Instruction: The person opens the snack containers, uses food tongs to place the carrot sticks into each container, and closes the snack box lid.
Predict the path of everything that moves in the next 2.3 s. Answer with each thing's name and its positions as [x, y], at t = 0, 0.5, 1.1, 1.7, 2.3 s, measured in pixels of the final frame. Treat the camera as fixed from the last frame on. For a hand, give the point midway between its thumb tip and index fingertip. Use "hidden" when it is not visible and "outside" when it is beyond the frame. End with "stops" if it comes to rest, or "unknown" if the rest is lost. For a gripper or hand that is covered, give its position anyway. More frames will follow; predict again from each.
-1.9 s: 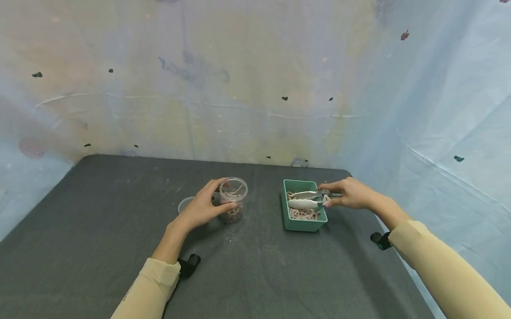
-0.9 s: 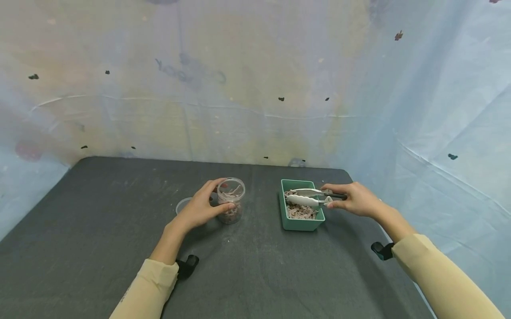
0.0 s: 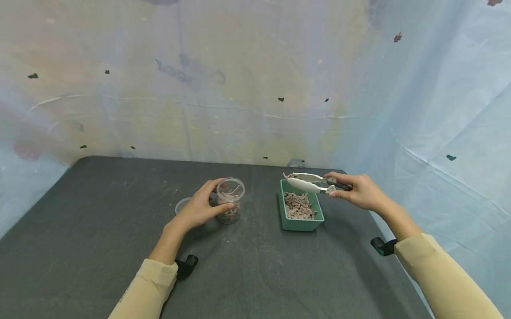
metal tongs with white tips: [330, 185] [318, 179] [297, 173] [273, 178] [271, 184]
bunch of pinkish snack sticks: [291, 176] [279, 169] [256, 166] [230, 173] [227, 182]
right hand: [324, 186] [314, 179] [293, 174] [268, 178] [263, 184]

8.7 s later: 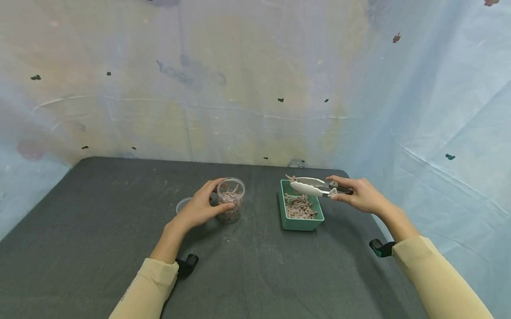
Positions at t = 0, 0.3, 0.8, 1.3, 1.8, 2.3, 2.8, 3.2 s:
metal tongs with white tips: [332, 188] [333, 186] [329, 183] [309, 180] [288, 178] [273, 179] [271, 180] [279, 177]
bunch of pinkish snack sticks: [291, 179] [292, 176] [287, 173] [265, 172] [242, 174] [226, 181] [227, 191] hidden
right hand: [326, 189] [326, 186] [323, 182] [304, 179] [280, 177] [266, 179] [263, 179] [270, 178]

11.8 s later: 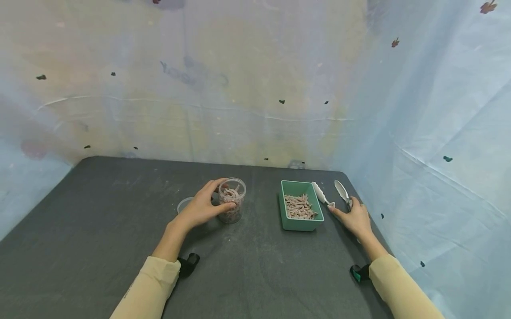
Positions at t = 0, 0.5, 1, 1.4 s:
right hand: [340, 203] [340, 205] [338, 195] [300, 185]

